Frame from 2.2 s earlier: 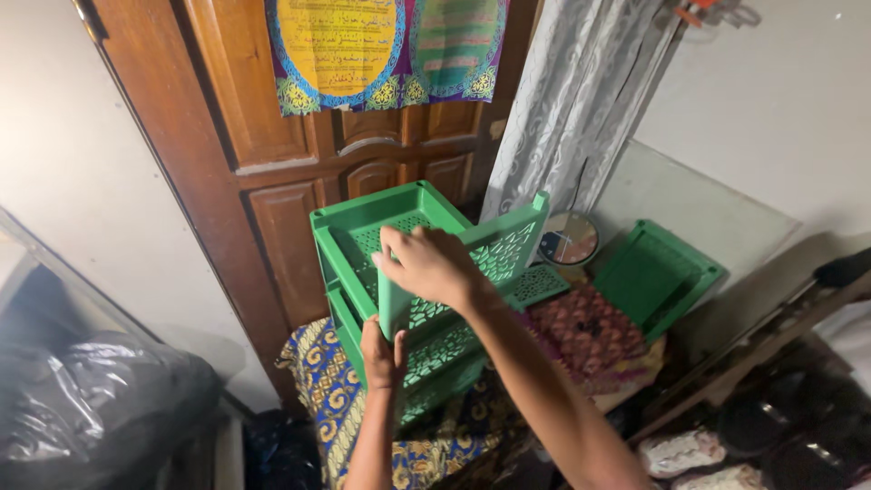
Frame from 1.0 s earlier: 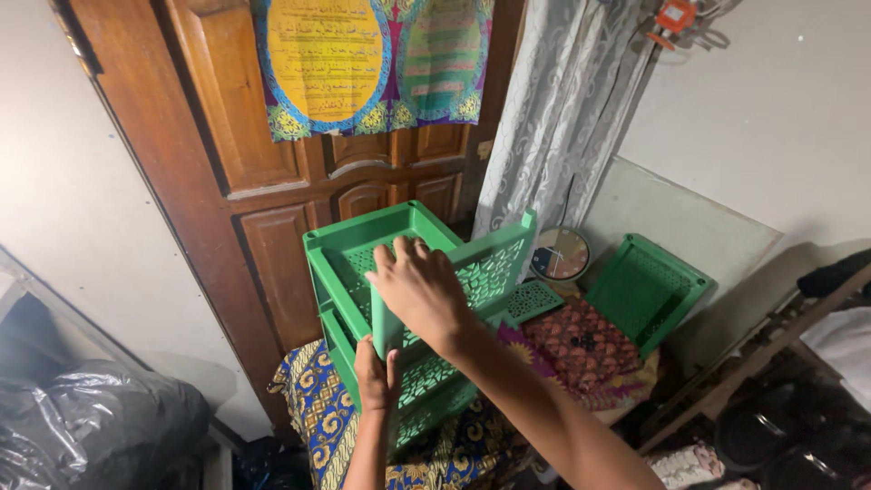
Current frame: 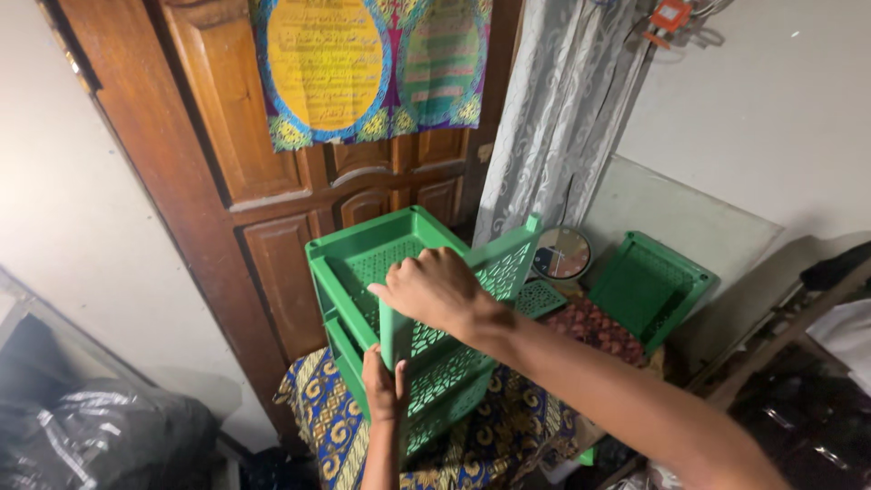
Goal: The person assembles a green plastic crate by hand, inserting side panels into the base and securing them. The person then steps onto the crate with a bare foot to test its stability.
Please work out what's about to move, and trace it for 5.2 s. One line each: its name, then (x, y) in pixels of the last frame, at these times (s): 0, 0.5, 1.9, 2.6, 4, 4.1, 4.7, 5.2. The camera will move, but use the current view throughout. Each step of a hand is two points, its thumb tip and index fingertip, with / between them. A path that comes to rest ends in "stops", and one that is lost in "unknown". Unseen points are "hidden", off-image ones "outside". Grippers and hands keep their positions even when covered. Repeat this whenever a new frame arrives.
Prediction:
green plastic tiered crate rack: (397, 333) (399, 332) (386, 322) (382, 326) (468, 322) (470, 319) (461, 318) (450, 309)
left hand: (402, 357)/(388, 343) (404, 358)/(389, 346) (407, 362)/(392, 352) (404, 361)/(392, 352) (377, 249)/(369, 277) (373, 249)/(366, 277) (390, 248)/(383, 273) (383, 245)/(376, 270)
right hand: (382, 288)/(422, 292) (376, 286)/(409, 283) (377, 269)/(392, 276) (391, 290)/(390, 287) (519, 238)/(532, 231) (521, 239)/(532, 226) (515, 233)/(546, 230) (515, 228)/(541, 229)

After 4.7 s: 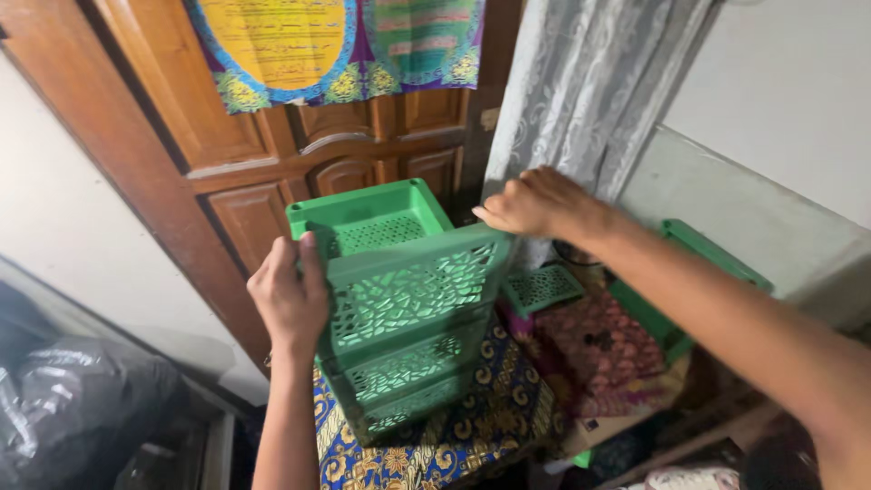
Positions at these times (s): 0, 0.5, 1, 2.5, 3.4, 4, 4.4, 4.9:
right hand: (483, 220)/(521, 220) (482, 215)/(515, 218) (482, 213)/(507, 221) (485, 226)/(516, 230) (483, 217)/(513, 221) (476, 218)/(502, 217) (475, 227)/(495, 216) (481, 198)/(501, 202)

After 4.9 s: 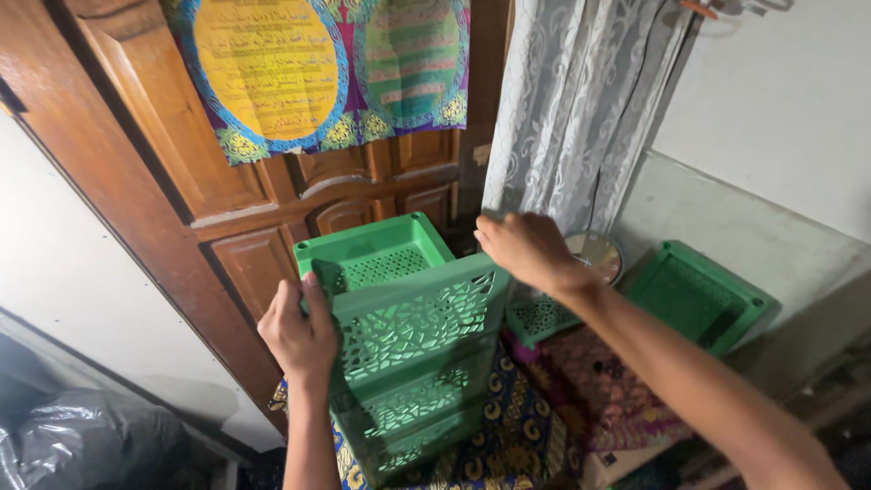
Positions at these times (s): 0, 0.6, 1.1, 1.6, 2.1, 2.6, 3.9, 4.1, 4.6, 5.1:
green plastic tiered crate rack: (400, 351) (399, 342) (395, 348) (397, 346) (399, 342) (399, 351) (400, 372) (401, 379) stops
left hand: (307, 277)/(305, 306) (309, 276)/(307, 303) (312, 289)/(297, 295) (324, 289)/(306, 289) (328, 299)/(304, 295) (317, 267)/(314, 302) (308, 281)/(306, 305) stops
right hand: (478, 237)/(498, 239) (491, 218)/(501, 221) (482, 228)/(488, 224) (470, 251)/(494, 247) (484, 224)/(500, 237) (474, 247)/(496, 239) (485, 224)/(498, 233) (473, 245)/(489, 239) stops

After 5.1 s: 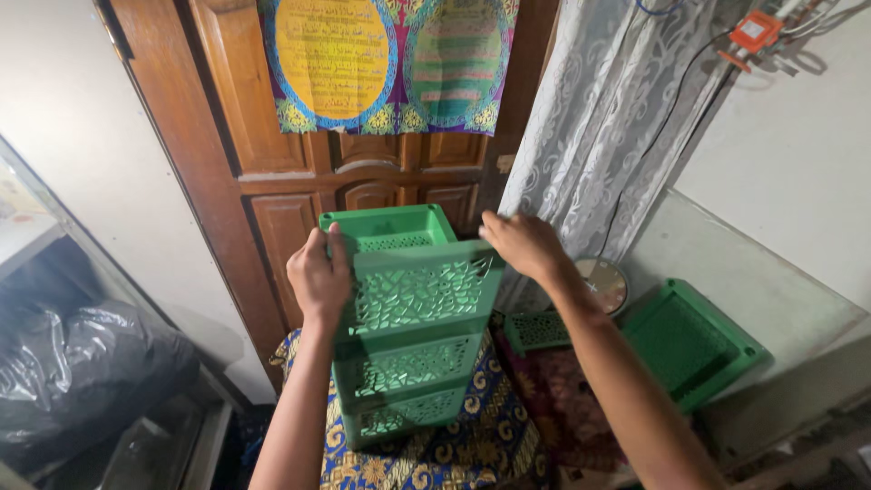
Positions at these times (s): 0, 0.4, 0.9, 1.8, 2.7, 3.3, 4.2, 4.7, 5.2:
green plastic tiered crate rack: (404, 327) (407, 323) (407, 326) (406, 326) (399, 328) (399, 326) (387, 318) (391, 326) (400, 316)
right hand: (482, 227)/(498, 227) (492, 215)/(501, 222) (485, 237)/(498, 231) (485, 233)/(518, 238) (494, 222)/(506, 225) (495, 222)/(509, 224) (500, 209)/(513, 211) (488, 248)/(497, 241) (486, 242)/(507, 237)

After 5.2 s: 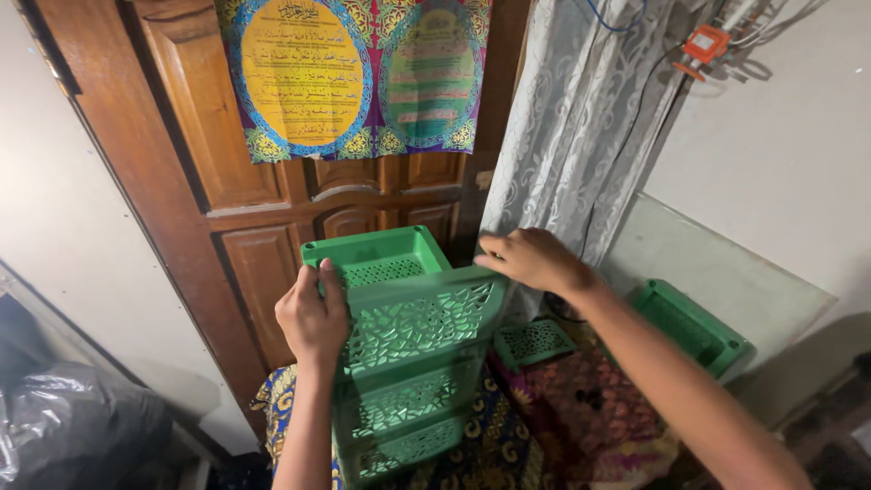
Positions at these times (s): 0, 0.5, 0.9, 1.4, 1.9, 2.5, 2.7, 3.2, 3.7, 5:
green plastic tiered crate rack: (400, 354) (391, 364) (394, 364) (393, 370) (394, 364) (395, 364) (393, 360) (392, 358) (393, 366) (397, 365)
right hand: (482, 267)/(502, 261) (488, 251)/(499, 249) (481, 258)/(501, 255) (489, 251)/(499, 248) (482, 260)/(494, 255) (478, 263)/(491, 256) (480, 253)/(499, 247) (484, 250)/(496, 242) (482, 264)/(491, 257) (492, 247)/(504, 245)

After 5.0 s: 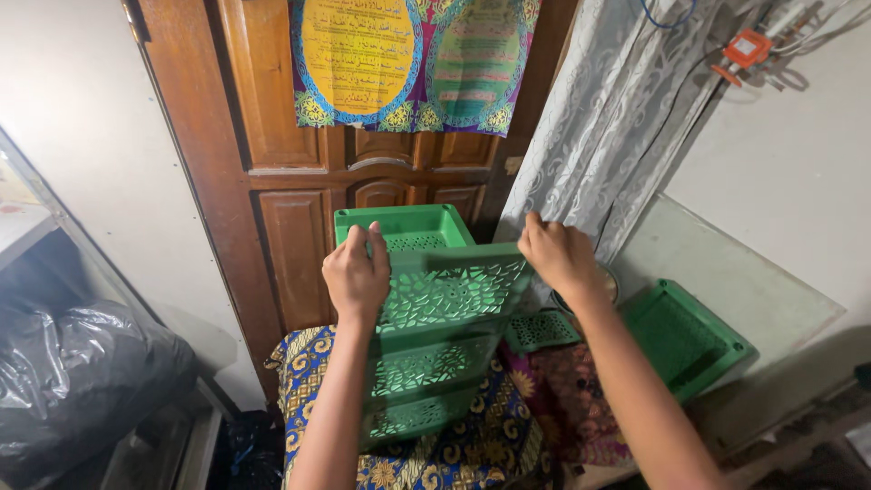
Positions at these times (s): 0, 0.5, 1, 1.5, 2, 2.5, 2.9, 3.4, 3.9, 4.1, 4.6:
right hand: (524, 223)/(536, 222) (517, 232)/(532, 231) (522, 219)/(540, 222) (519, 225)/(531, 223) (520, 239)/(532, 234) (527, 221)/(537, 226) (518, 227)/(530, 226) (523, 230)/(532, 226) (523, 244)/(532, 240) (525, 221)/(537, 225) (522, 240)/(534, 227)

